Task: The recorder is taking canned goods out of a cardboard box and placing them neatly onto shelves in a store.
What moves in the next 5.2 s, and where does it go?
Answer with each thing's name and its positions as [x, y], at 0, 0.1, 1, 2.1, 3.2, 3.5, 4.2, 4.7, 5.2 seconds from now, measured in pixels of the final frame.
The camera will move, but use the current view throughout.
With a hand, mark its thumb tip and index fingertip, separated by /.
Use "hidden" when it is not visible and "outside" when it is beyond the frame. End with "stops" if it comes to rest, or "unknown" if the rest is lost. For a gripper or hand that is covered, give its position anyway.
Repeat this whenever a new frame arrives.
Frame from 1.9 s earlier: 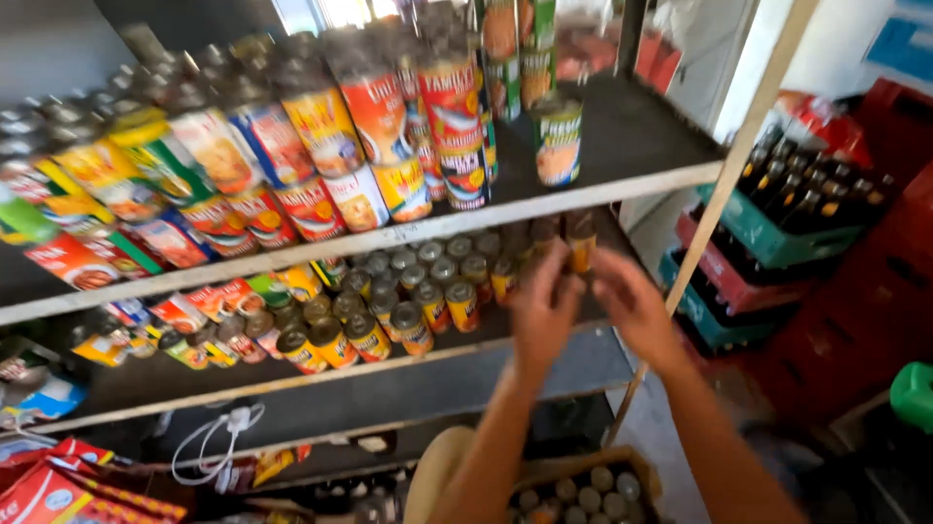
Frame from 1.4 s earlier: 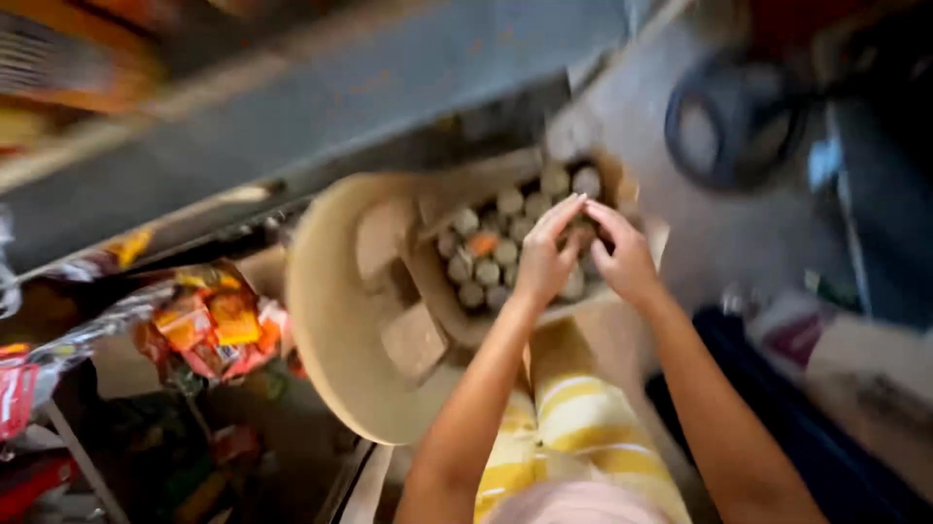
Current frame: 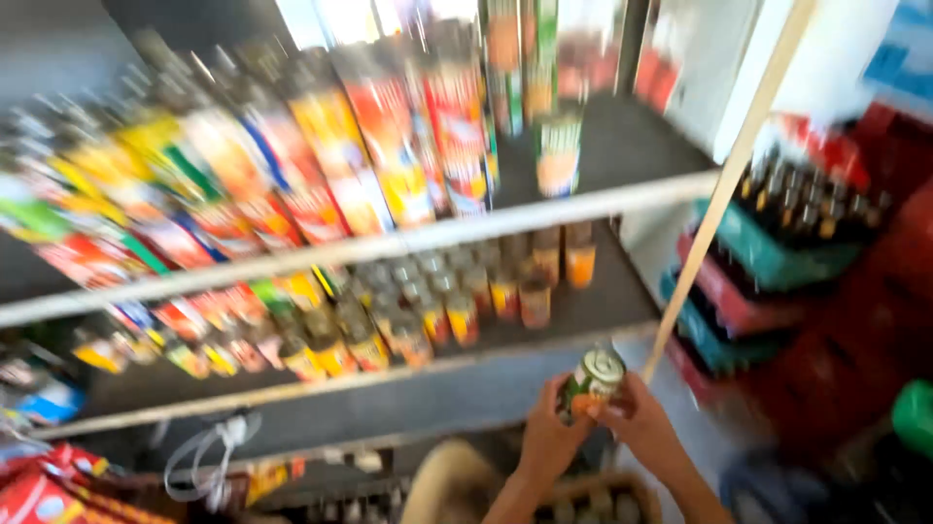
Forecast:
green Fresca tuna can: [557, 154] [557, 154] [557, 154] [559, 140] [554, 126] [558, 122] [559, 94] stops
green Fresca tuna can: [592, 383] [595, 313] [542, 102] [561, 76] [555, 61] [559, 56] [561, 20] stops
left hand: [598, 407]/[573, 375] [600, 345]/[569, 307] [552, 163]/[514, 122] [568, 150]/[566, 117] [573, 152]/[562, 138] [572, 149]/[556, 134] [588, 392]/[589, 385] [566, 488]/[569, 484] [562, 500]/[554, 471]
right hand: [594, 407]/[598, 374] [595, 345]/[601, 309] [547, 159]/[565, 114] [566, 145]/[559, 111] [557, 131]/[568, 90] [559, 128]/[571, 85] [607, 401]/[597, 384] [578, 491]/[567, 480] [570, 503]/[577, 478]

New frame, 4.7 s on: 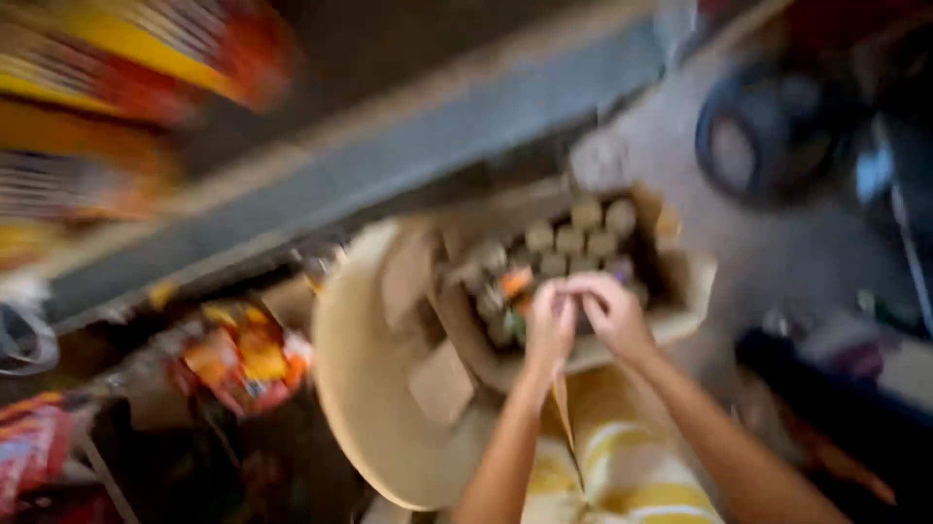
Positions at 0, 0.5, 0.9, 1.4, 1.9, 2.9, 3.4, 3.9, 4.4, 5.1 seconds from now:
green Fresca tuna can: hidden [560, 264] [570, 275] [640, 318] hidden hidden hidden hidden hidden hidden
green Fresca tuna can: hidden [578, 311] [578, 311] hidden hidden hidden [559, 325] [543, 306] [558, 314] hidden
left hand: [569, 295]/[573, 287] [559, 281]/[548, 252] [562, 293]/[558, 257] [637, 348]/[625, 304] unknown
right hand: [585, 295]/[571, 286] [568, 283]/[575, 252] [577, 264]/[586, 245] [699, 323]/[656, 298] unknown

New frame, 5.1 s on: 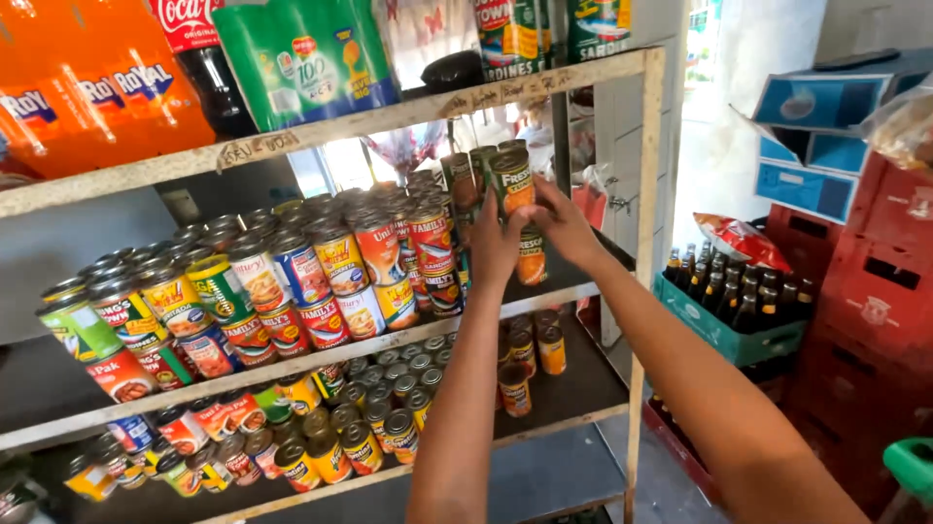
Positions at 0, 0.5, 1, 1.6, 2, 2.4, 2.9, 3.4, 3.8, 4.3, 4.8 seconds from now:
green Fresca tuna can: [529, 256] [529, 256] [529, 262] [551, 235] [544, 224] [546, 223] [545, 223] [530, 205] stops
green Fresca tuna can: [513, 183] [508, 194] [518, 198] [544, 182] [534, 173] [536, 172] [536, 172] [518, 154] stops
left hand: [530, 207]/[500, 178] [524, 232]/[513, 218] [524, 254]/[517, 257] [556, 244]/[527, 202] [552, 252]/[546, 229] [557, 256]/[554, 239] [565, 269]/[566, 252] [565, 252]/[559, 226] [555, 378]/[549, 353] outside outside
right hand: [533, 209]/[535, 174] [533, 235]/[539, 204] [539, 265]/[532, 239] [555, 238]/[562, 234] [547, 226]/[553, 224] [542, 224]/[563, 207] [545, 221]/[559, 203] [548, 198]/[547, 187] [589, 359]/[586, 357] outside outside/[531, 519]

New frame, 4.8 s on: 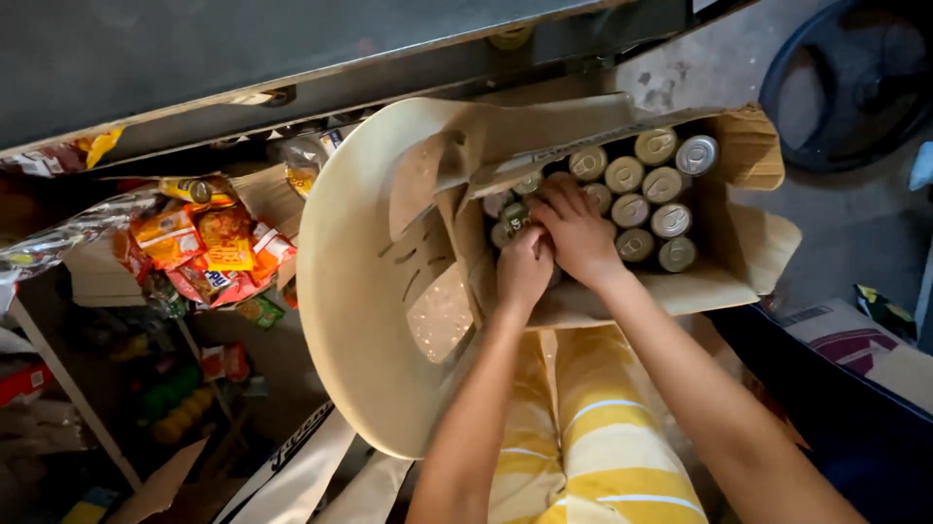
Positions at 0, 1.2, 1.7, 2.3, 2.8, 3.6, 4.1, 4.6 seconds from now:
green Fresca tuna can: hidden hidden hidden hidden hidden [493, 259] [501, 312] outside

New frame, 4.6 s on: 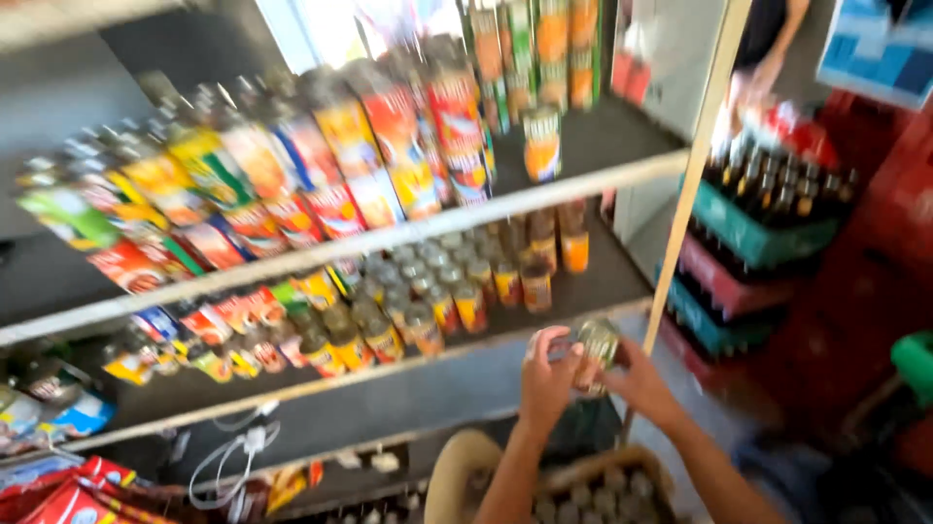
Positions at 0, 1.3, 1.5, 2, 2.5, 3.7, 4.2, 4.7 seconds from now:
green Fresca tuna can: [542, 144] [542, 144] [542, 144] [536, 106] hidden hidden [494, 96] [494, 96]
green Fresca tuna can: [592, 354] [533, 38] [540, 31] [533, 27] hidden hidden [512, 32] [512, 32]
green Fresca tuna can: hidden hidden hidden hidden hidden [537, 510] [586, 375] [529, 141]
left hand: [585, 354]/[569, 333] [534, 132]/[505, 89] [532, 132]/[508, 91] [541, 188]/[524, 150] [554, 400]/[552, 387] [540, 503]/[522, 487] [585, 376]/[568, 339] [559, 170]/[522, 134]
right hand: [589, 369]/[592, 341] [524, 116]/[545, 78] [522, 113]/[552, 69] [529, 136]/[561, 106] [558, 405]/[554, 389] [550, 522]/[543, 502] [590, 399]/[588, 369] [559, 153]/[560, 130]

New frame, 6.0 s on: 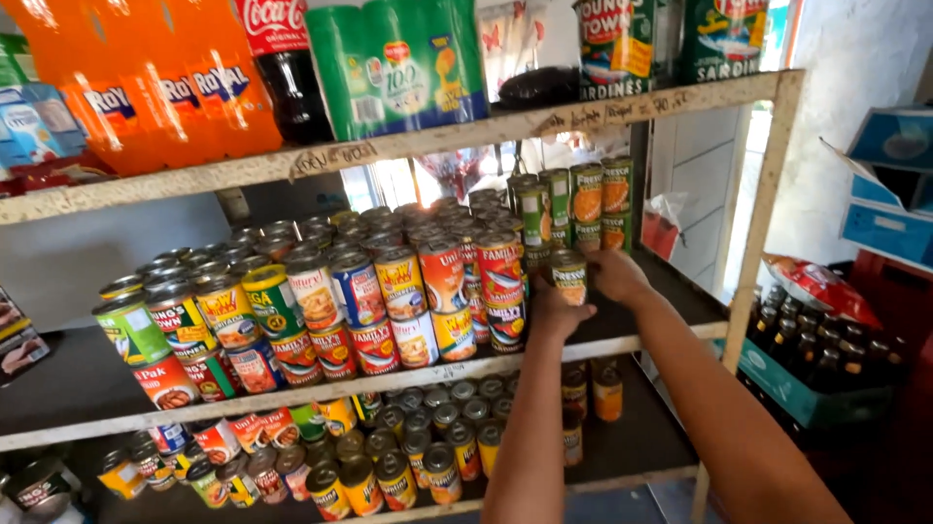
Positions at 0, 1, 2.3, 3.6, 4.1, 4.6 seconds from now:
green Fresca tuna can: [569, 281] hidden hidden [590, 296] [585, 275] [568, 261]
green Fresca tuna can: hidden hidden outside [576, 223] [574, 212] [561, 210]
left hand: [595, 310]/[540, 266] outside/[608, 519] outside [588, 259]/[552, 222] [580, 281]/[559, 261] [572, 290]/[578, 271]
right hand: [588, 272]/[582, 263] outside outside [593, 252]/[598, 217] [591, 267]/[597, 257] [579, 265]/[586, 261]

